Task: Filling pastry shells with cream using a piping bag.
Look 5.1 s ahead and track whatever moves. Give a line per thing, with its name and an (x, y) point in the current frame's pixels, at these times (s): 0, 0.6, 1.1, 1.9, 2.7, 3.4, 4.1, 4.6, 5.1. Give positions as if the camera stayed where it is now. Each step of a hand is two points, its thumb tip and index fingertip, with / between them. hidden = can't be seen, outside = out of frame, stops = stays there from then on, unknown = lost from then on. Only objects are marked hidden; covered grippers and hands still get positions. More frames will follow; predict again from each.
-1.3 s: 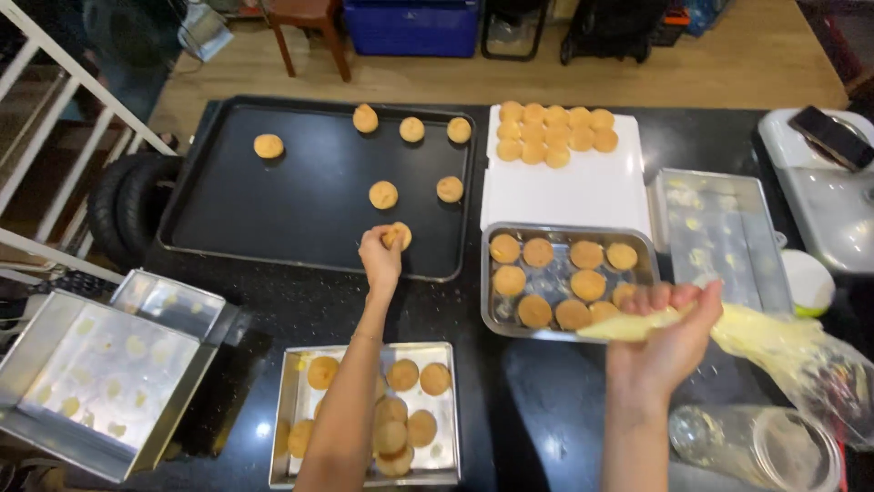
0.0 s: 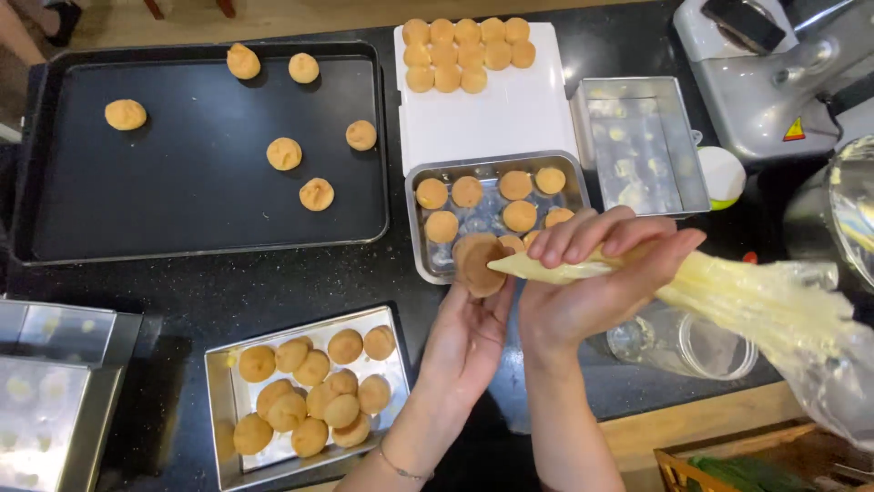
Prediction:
clear piping bag of yellow cream: (710, 287) (732, 313) (648, 271) (494, 368) (590, 342) (675, 464) (677, 466) (653, 448) (640, 441)
round golden pastry shell: (481, 265) (502, 312) (515, 315) hidden (503, 368) stops
left hand: (463, 267)/(485, 250) (475, 304)/(508, 272) (523, 330)/(507, 285) (515, 373)/(494, 310) (582, 357)/(590, 330) (699, 490)/outside outside (670, 486)/(663, 483) (654, 460)/(643, 454)
right hand: (704, 246)/(615, 251) (668, 270)/(591, 293) (579, 247)/(552, 262) (483, 343)/(482, 310) (527, 369)/(534, 326) (589, 372)/(614, 310) (567, 373)/(586, 322) (545, 372)/(561, 316) (521, 361)/(529, 304)

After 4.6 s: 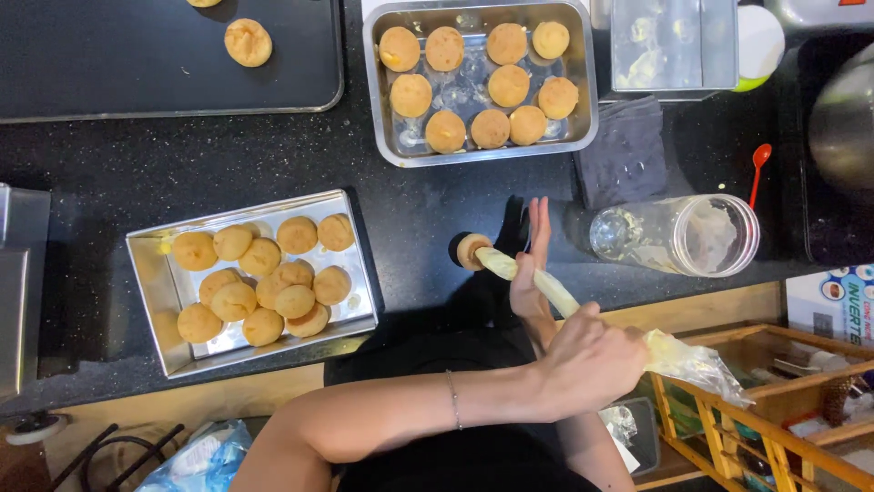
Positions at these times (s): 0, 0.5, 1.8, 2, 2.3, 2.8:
clear piping bag of yellow cream: (615, 335) (605, 327) (611, 301) (617, 303) (614, 302) (617, 293)
left hand: (623, 369)/(617, 365) (617, 345)/(606, 339) (620, 321)/(612, 309) (624, 324)/(615, 313) (623, 324)/(609, 320) (616, 313)/(610, 302)
right hand: (518, 256)/(546, 198) (494, 243)/(513, 181) (476, 265)/(488, 247) (484, 258)/(492, 249) stops

